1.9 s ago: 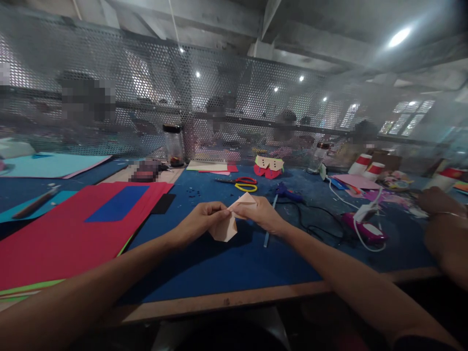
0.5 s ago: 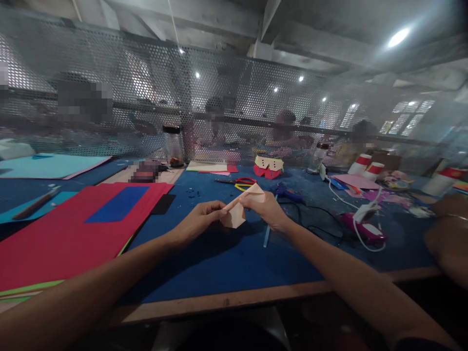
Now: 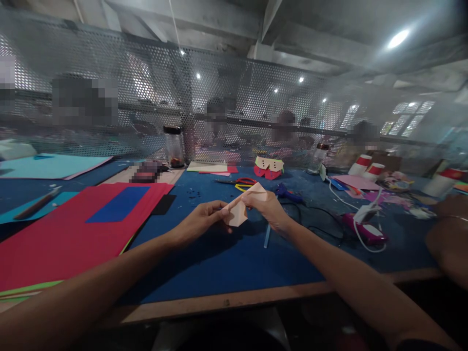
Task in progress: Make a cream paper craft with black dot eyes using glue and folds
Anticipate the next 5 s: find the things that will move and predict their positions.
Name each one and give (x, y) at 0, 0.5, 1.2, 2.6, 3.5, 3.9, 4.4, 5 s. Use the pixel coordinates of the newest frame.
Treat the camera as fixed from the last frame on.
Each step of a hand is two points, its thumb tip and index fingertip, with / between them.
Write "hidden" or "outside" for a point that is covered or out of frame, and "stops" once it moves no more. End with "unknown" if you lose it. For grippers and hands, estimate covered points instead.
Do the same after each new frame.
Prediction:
folded cream paper cutout: (241, 205) (240, 205) (238, 209) (234, 214) (234, 212) (228, 211) (232, 200) (232, 211)
left hand: (235, 211)/(232, 217) (235, 212)/(233, 217) (233, 209)/(230, 217) (231, 211)/(226, 219) (231, 208)/(227, 213) (232, 213)/(232, 217) (224, 204)/(228, 200) (219, 192)/(226, 195)
right hand: (242, 197)/(242, 202) (243, 197)/(244, 202) (239, 202)/(238, 205) (246, 191)/(246, 207) (252, 185)/(237, 197) (233, 213)/(228, 212) (240, 198)/(236, 203) (238, 201)/(235, 204)

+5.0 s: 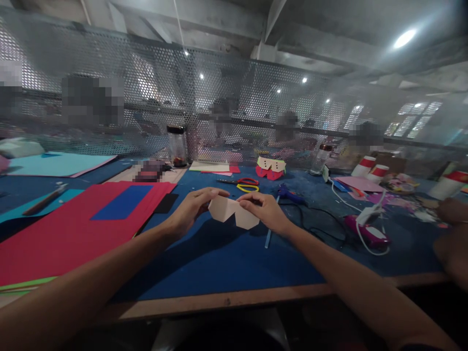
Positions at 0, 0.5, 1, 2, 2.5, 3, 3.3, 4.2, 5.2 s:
folded cream paper cutout: (234, 211) (237, 212) (230, 199) (207, 190) stops
blue hot glue gun: (290, 195) (290, 195) (290, 195) (283, 192) (270, 173) (229, 195) stops
left hand: (221, 192)/(228, 194) (226, 200)/(225, 207) (217, 190)/(213, 195) (194, 185)/(190, 190) stops
right hand: (240, 201)/(237, 204) (241, 199)/(241, 203) (253, 185)/(250, 184) (294, 197)/(291, 188) (267, 183)/(267, 181) (236, 209)/(241, 208) (236, 210)/(242, 209) (237, 210)/(246, 211) (237, 210)/(249, 213)

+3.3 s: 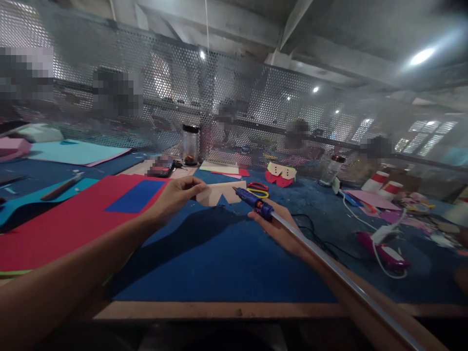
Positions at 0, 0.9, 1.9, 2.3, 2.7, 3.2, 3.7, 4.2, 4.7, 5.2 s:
folded cream paper cutout: (222, 192) (222, 193) (221, 193) (222, 192) (217, 185) (191, 175) (185, 175) (183, 175) (184, 177) (185, 178)
blue hot glue gun: (256, 203) (255, 205) (255, 204) (258, 203) (264, 194) (263, 182) (250, 190) (244, 193) (243, 200) (242, 203)
left hand: (210, 185)/(206, 191) (211, 186)/(206, 191) (210, 187)/(206, 192) (211, 186)/(206, 192) (205, 182)/(201, 187) (179, 175)/(174, 178) (171, 174)/(168, 181) stops
right hand: (250, 215)/(255, 214) (251, 215)/(259, 217) (251, 215)/(262, 219) (251, 214)/(258, 217) (253, 207)/(256, 211) (256, 197)/(260, 204) (247, 210)/(253, 214) (243, 212)/(247, 218) (245, 215)/(249, 220) (244, 218)/(248, 223)

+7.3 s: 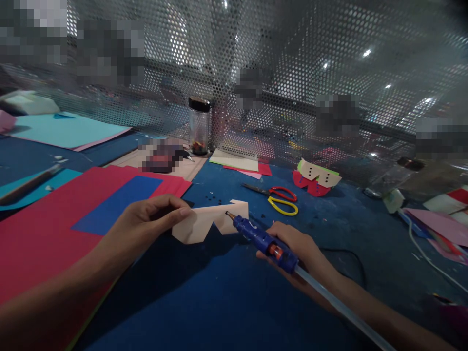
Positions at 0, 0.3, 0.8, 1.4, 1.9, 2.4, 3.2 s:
folded cream paper cutout: (211, 219) (210, 218) (191, 191) (188, 189) (206, 211) (209, 217) (209, 217)
blue hot glue gun: (267, 246) (272, 245) (279, 229) (272, 233) (271, 238) (268, 239) (266, 240)
small black paper dot: (227, 213) (226, 211) (203, 182) (201, 178) (220, 203) (224, 210) (224, 210)
left hand: (192, 210)/(187, 219) (191, 207)/(187, 216) (172, 188)/(169, 193) (172, 189)/(170, 191) (188, 201)/(182, 211) (190, 206)/(184, 214) (189, 206)/(183, 214)
right hand: (267, 255)/(261, 246) (262, 251)/(264, 246) (267, 245)/(271, 244) (264, 251)/(267, 253) (259, 251)/(270, 258) (256, 252)/(271, 257) (258, 250)/(277, 258)

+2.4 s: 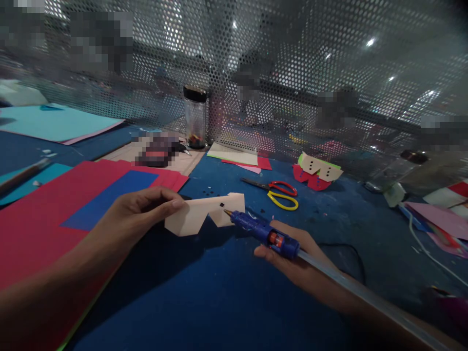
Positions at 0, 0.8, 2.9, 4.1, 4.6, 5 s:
folded cream paper cutout: (206, 213) (206, 212) (182, 180) (184, 183) (200, 201) (203, 207)
blue hot glue gun: (267, 235) (265, 236) (258, 229) (262, 228) (272, 239) (266, 246)
small black paper dot: (222, 205) (222, 205) (193, 171) (196, 173) (214, 192) (219, 198)
left hand: (186, 201)/(180, 210) (184, 201)/(179, 209) (162, 183)/(159, 191) (164, 182)/(163, 188) (173, 195)/(172, 201) (181, 198)/(177, 206)
right hand: (255, 248)/(270, 253) (257, 246)/(276, 254) (254, 242)/(269, 252) (256, 239)/(265, 249) (260, 246)/(265, 246) (266, 251)/(258, 242)

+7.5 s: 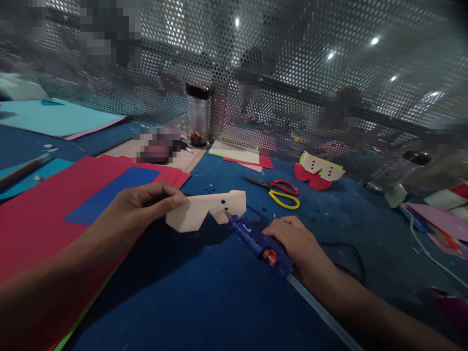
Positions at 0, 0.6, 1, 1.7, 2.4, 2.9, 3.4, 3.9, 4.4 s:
blue hot glue gun: (261, 247) (262, 248) (261, 246) (263, 243) (263, 243) (263, 244) (263, 243) (263, 244) (269, 236)
right hand: (270, 254)/(258, 243) (269, 257)/(256, 243) (272, 255)/(257, 242) (273, 254)/(257, 242) (272, 254)/(257, 246) (269, 255)/(258, 248) (270, 251)/(261, 246) (271, 251)/(262, 245) (260, 246)/(267, 244)

